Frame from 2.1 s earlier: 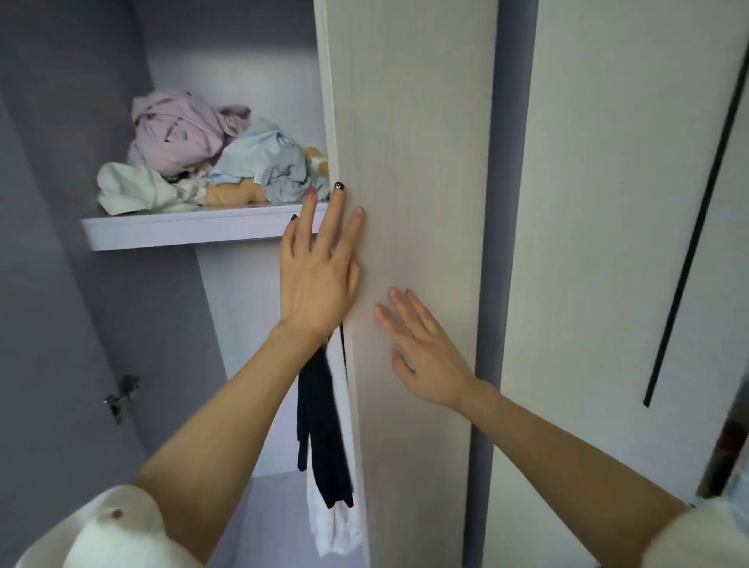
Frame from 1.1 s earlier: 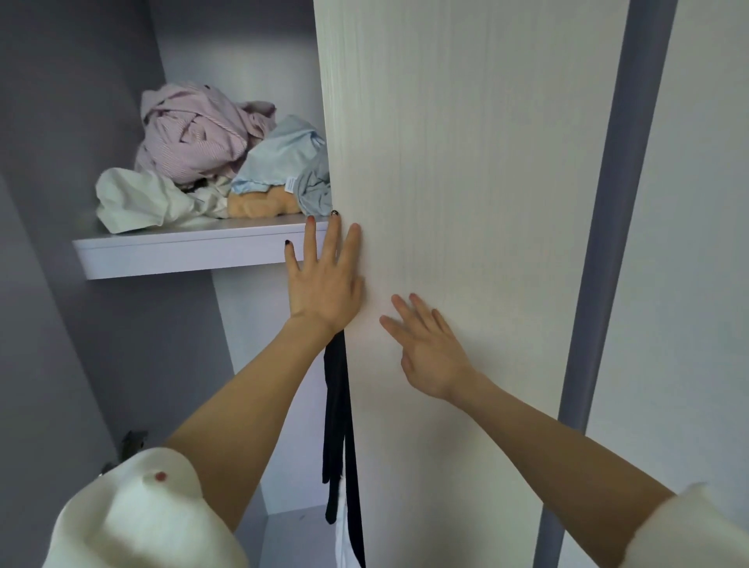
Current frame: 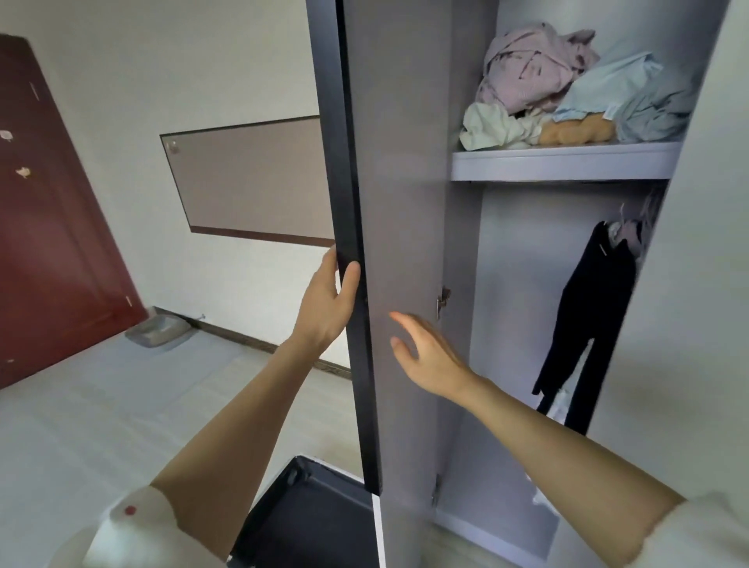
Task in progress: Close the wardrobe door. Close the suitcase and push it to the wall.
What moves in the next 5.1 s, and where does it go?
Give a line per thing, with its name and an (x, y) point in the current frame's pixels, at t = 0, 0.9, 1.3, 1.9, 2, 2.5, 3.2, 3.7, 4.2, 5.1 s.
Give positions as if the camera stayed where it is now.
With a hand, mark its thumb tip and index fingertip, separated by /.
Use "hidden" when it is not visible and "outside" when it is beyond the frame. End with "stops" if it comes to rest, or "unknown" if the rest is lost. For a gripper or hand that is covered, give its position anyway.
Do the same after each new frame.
wardrobe door with long black handle: (392, 234) (499, 224) (501, 201) (482, 200) (482, 201) (481, 207) (450, 503) stops
white ribbed hard-shell suitcase: (310, 521) (310, 521) (310, 521) (310, 521) (310, 521) (310, 521) (310, 521) (310, 521) (314, 566) (292, 523)
left hand: (354, 263)/(354, 246) (638, 256)/(616, 188) (665, 198)/(660, 165) (622, 219)/(627, 158) (620, 220)/(627, 158) (617, 222)/(625, 160) (394, 443)/(380, 413) outside outside (312, 492)/(288, 485)
right hand: (393, 334)/(390, 304) (606, 302)/(613, 277) (645, 275)/(658, 250) (654, 248)/(647, 249) (652, 248)/(649, 254) (633, 274)/(661, 225) (446, 454)/(438, 431) outside/(384, 567) (401, 552)/(413, 549) (347, 451)/(343, 443)

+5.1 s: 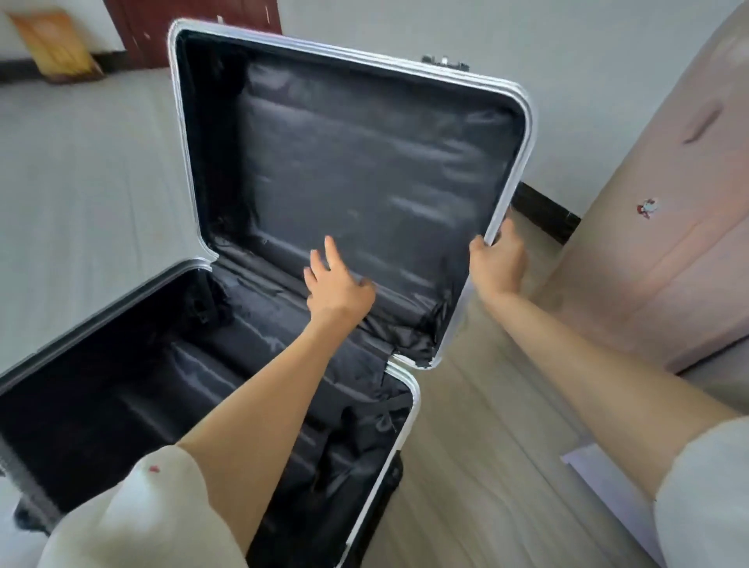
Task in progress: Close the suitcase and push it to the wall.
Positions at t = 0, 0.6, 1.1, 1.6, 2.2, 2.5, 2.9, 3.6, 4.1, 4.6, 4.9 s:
white ribbed hard-shell suitcase: (298, 305) (227, 294) (207, 311) (157, 345) (199, 353) (225, 348) (226, 348) (225, 339) (209, 318) (215, 308) (204, 313)
left hand: (366, 275)/(323, 235) (296, 128)/(280, 56) (293, 177)/(293, 134) (284, 267)/(271, 171) (340, 468)/(353, 364) (349, 447)/(353, 361) (339, 427)/(339, 356) (320, 425)/(321, 365) (288, 388)/(297, 335) (118, 471)/(94, 378) (114, 451)/(104, 367)
right hand: (480, 239)/(479, 218) (430, 275)/(473, 208) (466, 263)/(455, 230) (441, 254)/(442, 246) (430, 360)/(424, 353) (420, 390)/(434, 358) (375, 467)/(392, 390) (393, 432)/(379, 384) (399, 389)/(389, 337) (186, 401)/(177, 335) (212, 402)/(192, 344)

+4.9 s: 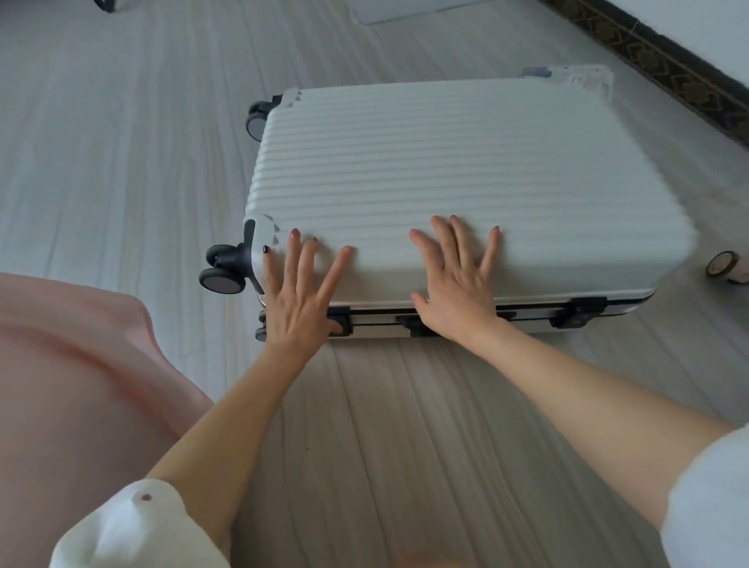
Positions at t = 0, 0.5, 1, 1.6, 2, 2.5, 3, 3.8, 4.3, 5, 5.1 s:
white ribbed hard-shell suitcase: (456, 199) (461, 195) (459, 200) (529, 253) (579, 277) (548, 272) (546, 235) hidden hidden hidden hidden
left hand: (326, 327)/(340, 245) (330, 324)/(342, 247) (514, 242)/(509, 203) outside/(742, 247) (722, 309)/(728, 258) (732, 320)/(730, 264) outside unknown
right hand: (424, 298)/(419, 234) (444, 273)/(424, 232) (616, 272)/(605, 234) outside (684, 354)/(670, 351) (695, 333)/(699, 337) outside unknown

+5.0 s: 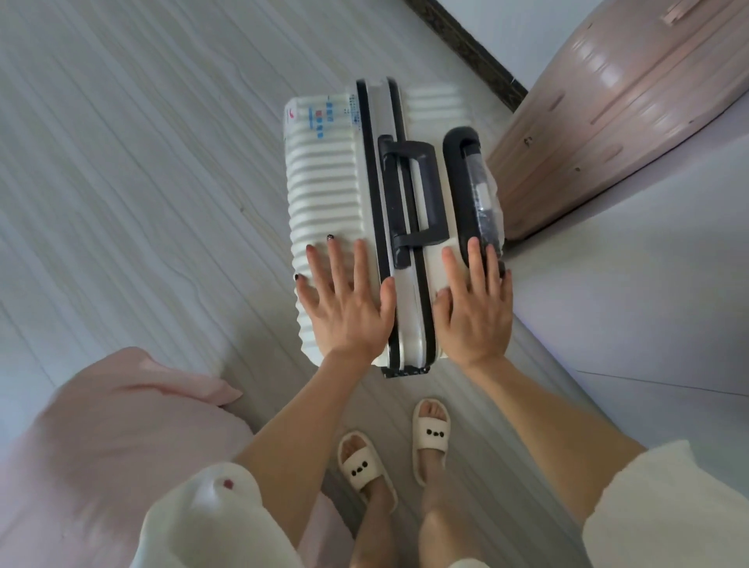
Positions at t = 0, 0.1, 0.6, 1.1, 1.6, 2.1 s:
white ribbed hard-shell suitcase: (392, 228) (394, 209) (409, 58) outside outside outside
left hand: (387, 278)/(355, 238) (387, 253)/(356, 214) (390, 93)/(372, 60) outside outside outside
right hand: (446, 289)/(446, 250) (444, 266)/(446, 229) (442, 113)/(450, 89) (482, 11)/outside outside outside

